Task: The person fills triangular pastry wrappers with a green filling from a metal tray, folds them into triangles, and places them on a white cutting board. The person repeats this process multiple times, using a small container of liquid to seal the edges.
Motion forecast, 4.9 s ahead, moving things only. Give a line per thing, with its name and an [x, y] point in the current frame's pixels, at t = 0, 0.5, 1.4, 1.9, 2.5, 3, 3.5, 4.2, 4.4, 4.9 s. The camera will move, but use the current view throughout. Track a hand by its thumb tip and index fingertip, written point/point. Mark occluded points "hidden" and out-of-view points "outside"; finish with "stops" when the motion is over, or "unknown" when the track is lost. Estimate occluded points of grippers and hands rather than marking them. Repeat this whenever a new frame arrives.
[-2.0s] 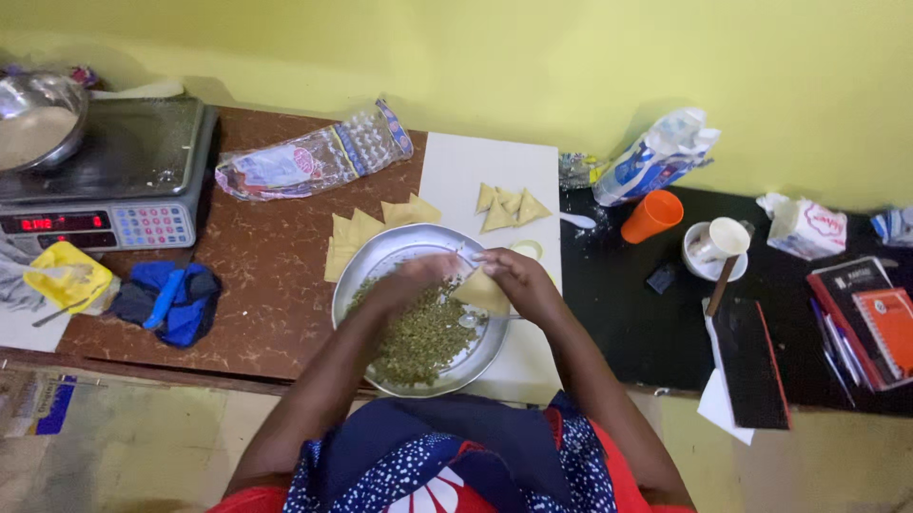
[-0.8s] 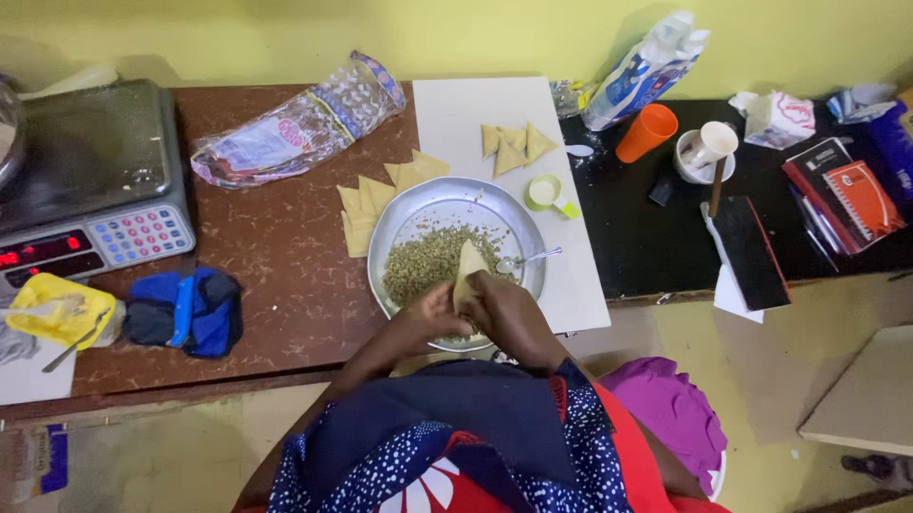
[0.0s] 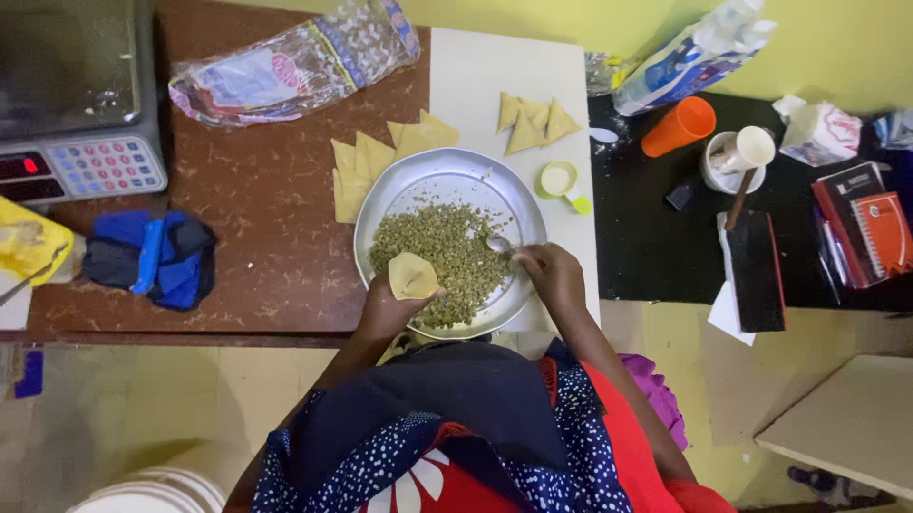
triangular pastry wrapper: [412, 276] [407, 282] [442, 276] [454, 259] [442, 268] [427, 264] [412, 267] [429, 244] [416, 252] [447, 266]
metal spoon: [505, 247] [504, 268] [464, 281] [474, 266] [467, 279] [495, 250] [469, 261] [504, 258] [509, 228] [488, 221]
left hand: [436, 289]/[416, 263] [431, 297]/[410, 269] [467, 302]/[454, 268] [461, 285]/[463, 265] [459, 283]/[452, 257] [457, 279]/[446, 262] [435, 281]/[416, 259] [455, 272]/[444, 242] [444, 271]/[448, 250] [469, 287]/[458, 263]
right hand: [515, 256]/[524, 254] [532, 255]/[521, 266] [473, 290]/[463, 282] [480, 272]/[481, 258] [494, 280]/[484, 279] [537, 251]/[518, 256] [499, 255]/[488, 255] [520, 265]/[516, 255] [527, 258]/[516, 247] [476, 251]/[476, 247]

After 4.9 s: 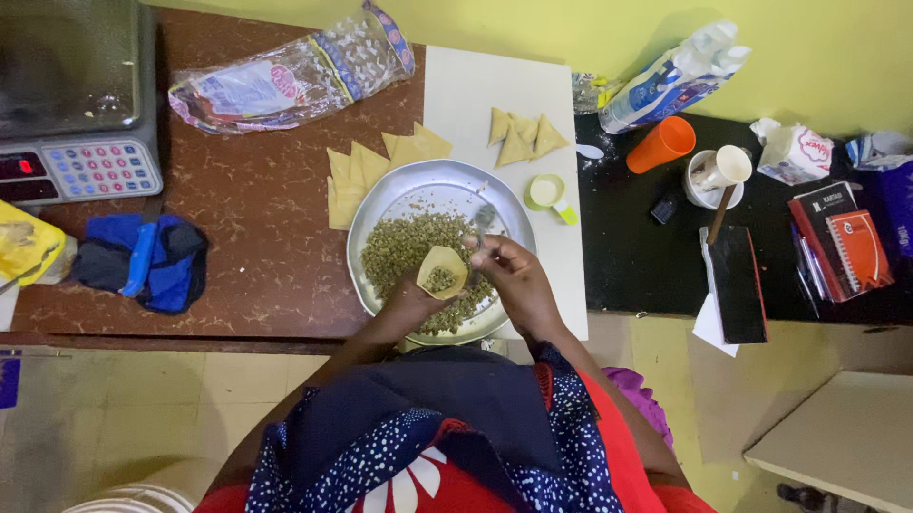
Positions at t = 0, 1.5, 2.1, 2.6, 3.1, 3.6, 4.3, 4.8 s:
triangular pastry wrapper: [441, 272] [456, 267] [452, 287] [425, 264] [396, 277] [410, 263] [443, 265] [441, 269]
metal spoon: [482, 227] [485, 236] [486, 250] [481, 253] [471, 252] [462, 252] [462, 273] [468, 270]
left hand: [462, 293]/[451, 269] [467, 290]/[468, 255] [461, 296]/[460, 267] [448, 284]/[446, 270] [414, 297]/[403, 267] [430, 283]/[416, 255] [451, 286]/[453, 256] [451, 284]/[454, 257]
right hand: [470, 256]/[470, 252] [477, 277]/[471, 272] [462, 280]/[466, 281] [504, 252]/[490, 251] [463, 280]/[458, 260] [481, 265]/[469, 252] [481, 285]/[478, 286] [483, 276]/[482, 281]

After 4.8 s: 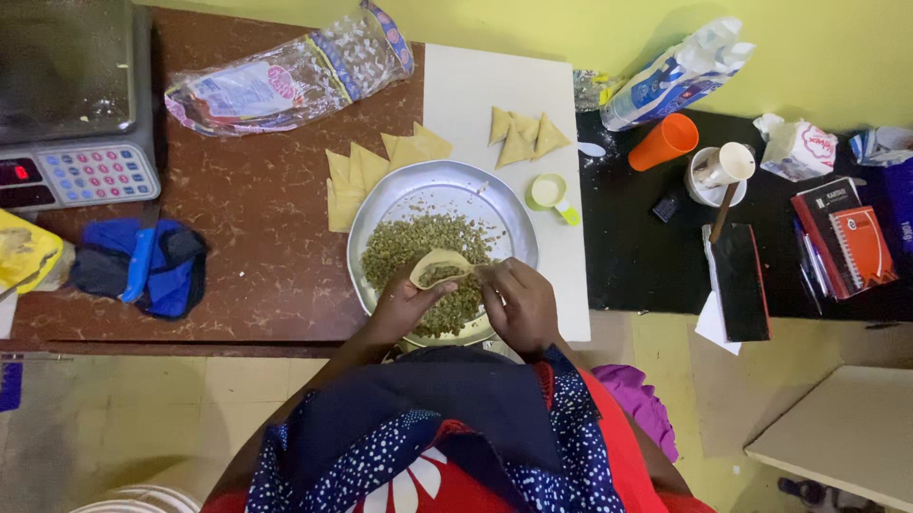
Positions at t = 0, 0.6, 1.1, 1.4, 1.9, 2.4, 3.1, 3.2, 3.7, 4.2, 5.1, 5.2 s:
triangular pastry wrapper: [441, 269] [397, 269] [432, 266] [436, 267] [436, 268] [439, 274] [423, 255] [419, 259] [452, 271] [465, 260] [447, 272] [455, 277]
metal spoon: [468, 271] [458, 267] [448, 258] [456, 270] [460, 269] [455, 280] [470, 281] [468, 282] [494, 258] [501, 265] [504, 264] hidden
left hand: [451, 285]/[453, 257] [415, 284]/[408, 256] [440, 289]/[442, 262] [440, 281]/[445, 255] [447, 285]/[451, 256] [443, 284]/[445, 259] [438, 278]/[429, 254] [439, 287]/[429, 265] [462, 296]/[454, 279] [475, 279]/[469, 258] [454, 290]/[449, 261] [466, 289]/[455, 252]
right hand: [483, 276]/[481, 282] [472, 271]/[472, 263] [484, 268]/[471, 262] [483, 280]/[467, 270] [490, 274]/[467, 265] [476, 285]/[455, 279] [491, 285]/[488, 274] [487, 282]/[483, 277] [528, 260]/[511, 252] [535, 270]/[516, 261] [517, 270]/[517, 263] [501, 270]/[501, 252]

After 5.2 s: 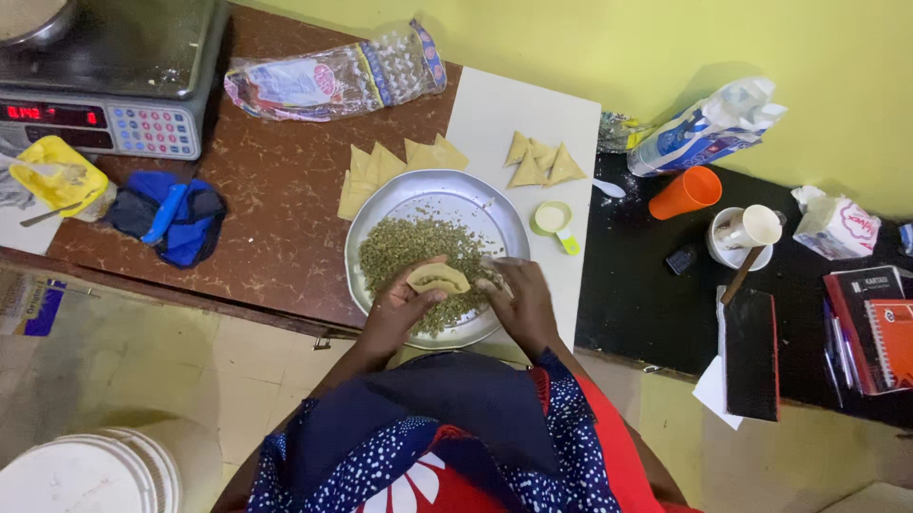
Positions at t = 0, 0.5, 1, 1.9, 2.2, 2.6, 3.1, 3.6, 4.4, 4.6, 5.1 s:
triangular pastry wrapper: [438, 279] [444, 267] [459, 273] [466, 269] [457, 254] [462, 260] [454, 261] [446, 261] [435, 254] [440, 254] [447, 265]
left hand: [446, 293]/[443, 256] [446, 286]/[448, 268] [454, 287]/[456, 258] [458, 281]/[464, 264] [466, 275]/[463, 278] [471, 278]/[468, 279] [463, 275]/[463, 269] [454, 268]/[453, 257] [443, 257]/[442, 248] [449, 259]/[447, 251] [453, 271]/[454, 261]
right hand: [484, 281]/[489, 265] [456, 293]/[455, 286] [458, 285]/[462, 281] [453, 286]/[452, 276] [474, 271]/[468, 259] [471, 273]/[466, 269] [466, 273]/[463, 268] [536, 234]/[544, 230] [508, 266]/[484, 266] [497, 267]/[468, 264] [512, 260]/[485, 264]

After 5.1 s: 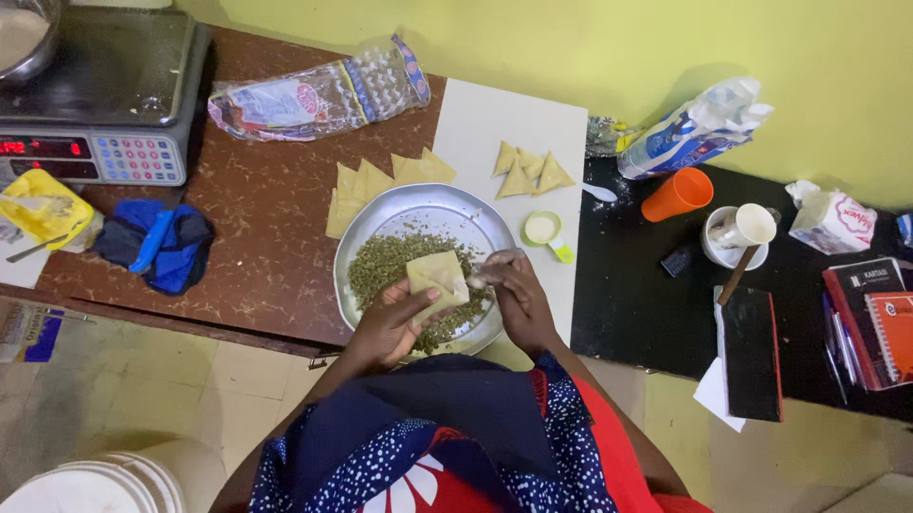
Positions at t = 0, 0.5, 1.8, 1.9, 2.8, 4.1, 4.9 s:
triangular pastry wrapper: [437, 282] [445, 293] [449, 293] [453, 292] [451, 300] [429, 290] [446, 272]
left hand: [442, 288]/[443, 277] [447, 298]/[454, 288] [456, 303]/[459, 290] [461, 303]/[462, 291] [454, 313]/[458, 300] [421, 278]/[439, 264] [434, 277]/[433, 253]
right hand: [502, 275]/[475, 279] [495, 283]/[469, 266] [501, 284]/[464, 269] [487, 287]/[450, 283] [528, 252]/[536, 224] [445, 299]/[441, 287] [452, 269]/[460, 289]

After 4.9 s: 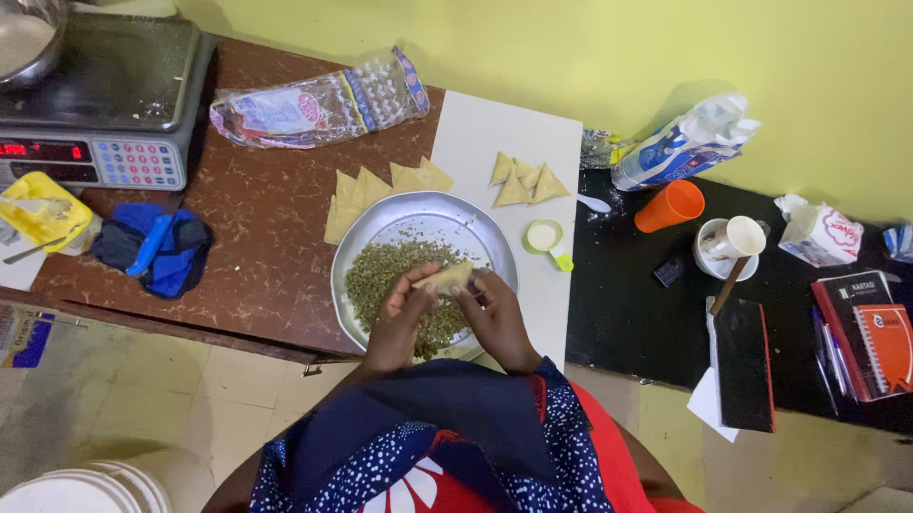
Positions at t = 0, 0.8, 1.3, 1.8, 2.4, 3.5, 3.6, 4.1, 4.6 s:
triangular pastry wrapper: [445, 279] [445, 310] [448, 313] [453, 315] [462, 290] [459, 306] [455, 304] [460, 294] [454, 296]
left hand: [433, 284]/[432, 260] [442, 294]/[447, 284] [439, 296]/[443, 287] [434, 291]/[439, 287] [425, 271]/[435, 262] [437, 289]/[441, 284] [437, 285]/[442, 282] [442, 287]/[446, 281] [447, 285]/[451, 276]
right hand: [451, 275]/[459, 295] [455, 293]/[460, 290] [451, 315]/[453, 289] [451, 319]/[454, 294] [468, 294]/[464, 286] [462, 313]/[458, 288] stops

